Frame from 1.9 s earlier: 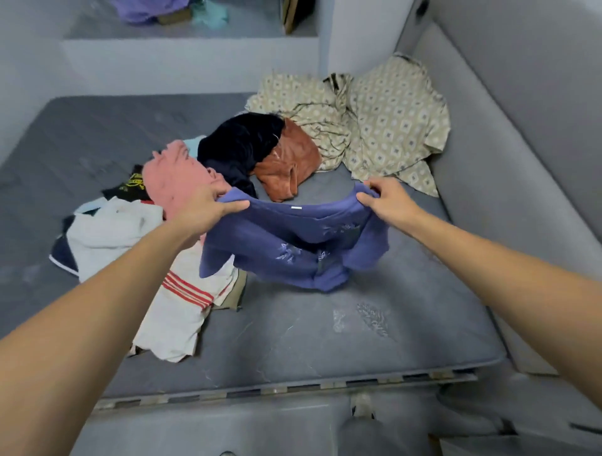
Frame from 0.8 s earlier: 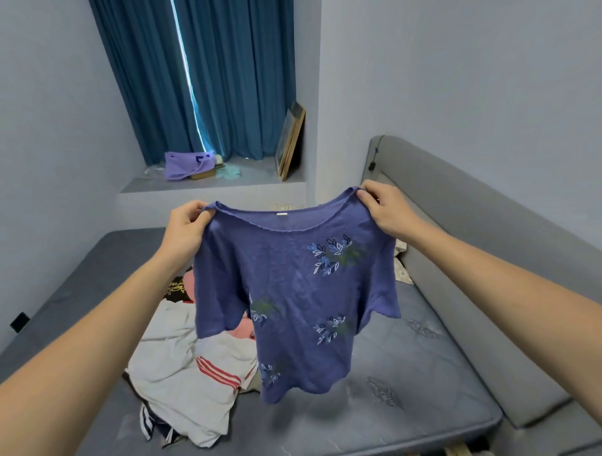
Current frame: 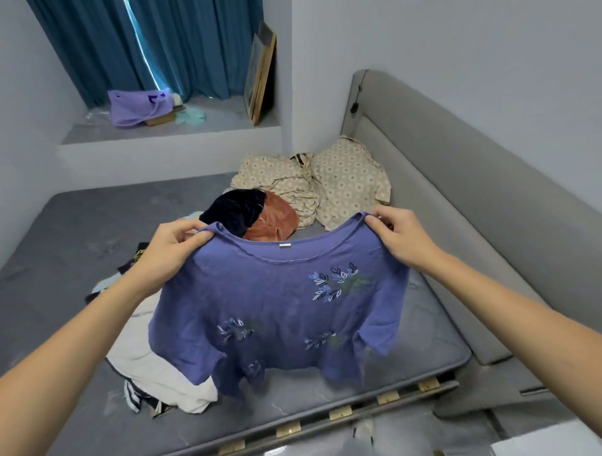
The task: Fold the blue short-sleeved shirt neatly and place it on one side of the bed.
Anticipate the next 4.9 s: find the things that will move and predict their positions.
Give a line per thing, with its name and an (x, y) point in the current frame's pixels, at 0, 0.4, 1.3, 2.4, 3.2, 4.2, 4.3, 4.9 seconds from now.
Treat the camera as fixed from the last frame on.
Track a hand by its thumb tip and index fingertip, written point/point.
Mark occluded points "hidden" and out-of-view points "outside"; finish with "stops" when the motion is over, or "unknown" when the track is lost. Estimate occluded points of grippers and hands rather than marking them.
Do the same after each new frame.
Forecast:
blue short-sleeved shirt with leaf embroidery: (282, 310) (310, 289) (305, 304) (305, 310) (306, 307) (281, 321) (280, 322) (276, 327)
left hand: (210, 232)/(217, 235) (256, 234)/(260, 237) (270, 253)/(266, 251) (389, 361)/(371, 346) (334, 344)/(333, 338) (258, 391)/(256, 388) (259, 387)/(257, 385) (257, 391)/(260, 390)
right hand: (367, 216)/(374, 230) (338, 222)/(343, 228) (320, 249)/(326, 249) (336, 264)/(333, 256) (333, 256)/(325, 258) (253, 265)/(259, 263) (255, 270)/(258, 268) (239, 278)/(252, 271)

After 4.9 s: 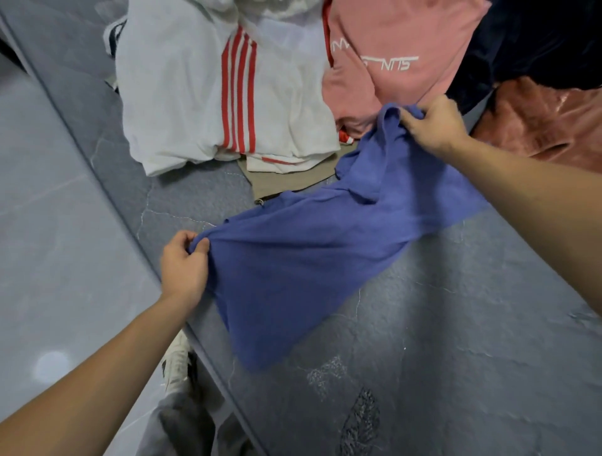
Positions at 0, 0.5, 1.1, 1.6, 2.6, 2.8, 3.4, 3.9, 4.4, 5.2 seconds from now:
blue short-sleeved shirt with leaf embroidery: (325, 235) (338, 237) (337, 233) (340, 231) (290, 301) (295, 302) (349, 245) (377, 218) (387, 211) (360, 269)
left hand: (203, 242)/(203, 250) (252, 227)/(230, 210) (259, 254)/(231, 259) (237, 273)/(240, 268) (167, 333)/(174, 310) (174, 328)/(184, 336) (297, 213)/(304, 229) (409, 146)/(413, 148) (336, 207)/(338, 186) (274, 291)/(262, 298)
right hand: (400, 109)/(430, 127) (408, 144)/(421, 142) (362, 254)/(405, 257) (275, 308)/(284, 312) (254, 422)/(273, 405) (265, 423)/(255, 415) (361, 309)/(368, 300) (455, 227)/(463, 216) (401, 261)/(418, 265) (346, 358)/(350, 357)

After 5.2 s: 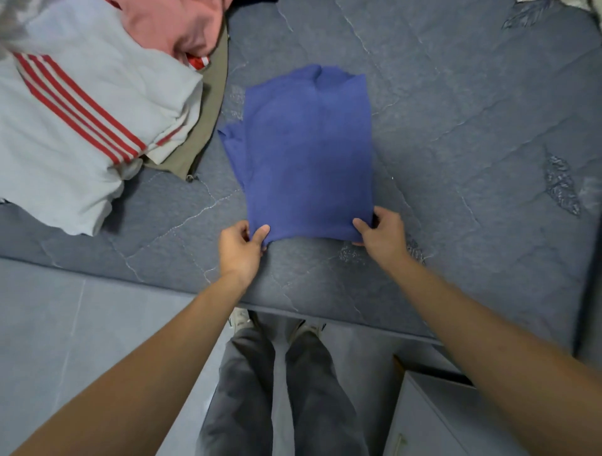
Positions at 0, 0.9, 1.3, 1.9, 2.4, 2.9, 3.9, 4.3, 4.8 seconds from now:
blue short-sleeved shirt with leaf embroidery: (308, 155) (305, 151) (305, 133) (311, 121) (310, 120) (237, 85) outside outside outside
left hand: (263, 229)/(260, 241) (250, 219)/(277, 196) (250, 151)/(250, 159) (284, 116)/(248, 109) (269, 103)/(268, 112) (133, 51)/(143, 56) outside outside outside
right hand: (357, 224)/(359, 221) (364, 225)/(335, 198) (359, 168)/(365, 177) (349, 126)/(368, 129) (339, 107)/(343, 101) (252, 45)/(258, 29) outside outside outside

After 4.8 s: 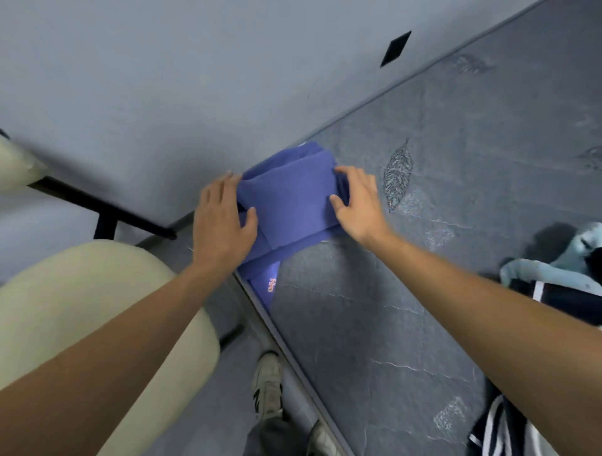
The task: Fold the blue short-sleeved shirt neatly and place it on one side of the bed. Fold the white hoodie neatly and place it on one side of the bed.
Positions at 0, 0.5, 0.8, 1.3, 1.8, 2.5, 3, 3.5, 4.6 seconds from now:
blue short-sleeved shirt with leaf embroidery: (290, 202) (347, 214) stops
white hoodie with red stripes: (525, 422) (525, 422) (525, 422) (525, 422) (525, 422) (542, 392) (563, 428) (563, 435) outside
left hand: (251, 210)/(237, 180) (406, 248)/(393, 210) (595, 351)/(574, 297) outside outside outside outside outside outside
right hand: (335, 202)/(337, 177) (447, 251)/(454, 222) outside outside outside outside outside outside outside

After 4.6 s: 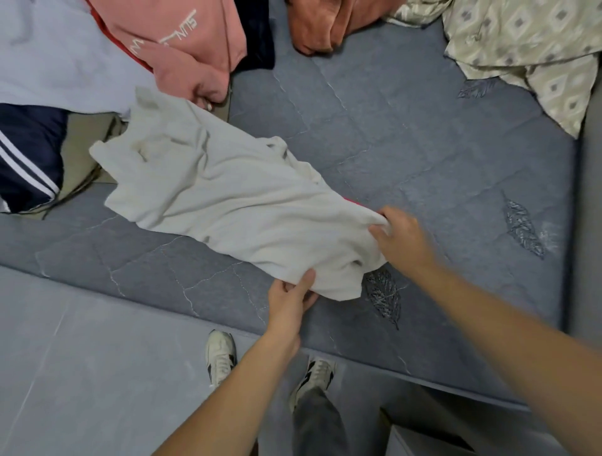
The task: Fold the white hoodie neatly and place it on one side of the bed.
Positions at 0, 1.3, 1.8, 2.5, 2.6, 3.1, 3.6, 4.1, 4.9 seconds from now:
white hoodie with red stripes: (240, 197) (228, 208) (225, 208) (238, 210) (239, 201) (302, 183) (369, 207) (385, 218) (363, 220)
left hand: (312, 272)/(304, 265) (131, 192)/(131, 188) (138, 166)/(149, 163) (167, 153)/(182, 145) (177, 145)/(191, 136) (251, 146)/(254, 136) (383, 168)/(384, 161) (397, 216)/(391, 206) (301, 235)/(283, 216)
right hand: (374, 231)/(380, 229) (169, 138)/(181, 135) (164, 135)/(179, 123) (212, 146)/(212, 137) (227, 142)/(226, 131) (352, 140)/(355, 134) (488, 209)/(496, 200) (492, 250)/(510, 230) (475, 233)/(469, 225)

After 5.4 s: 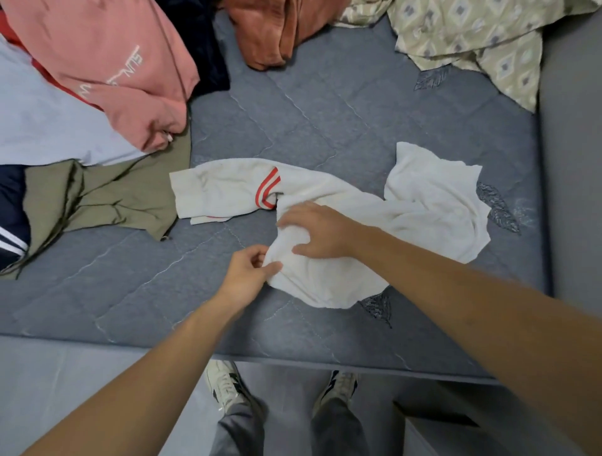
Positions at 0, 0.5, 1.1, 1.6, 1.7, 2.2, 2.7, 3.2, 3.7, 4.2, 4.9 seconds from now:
white hoodie with red stripes: (339, 226) (328, 231) (391, 181) hidden hidden hidden hidden hidden hidden hidden hidden
left hand: (280, 267)/(278, 259) (295, 275)/(282, 253) (280, 175)/(253, 190) unknown
right hand: (295, 248)/(281, 224) (283, 206)/(282, 207) (488, 17)/outside unknown

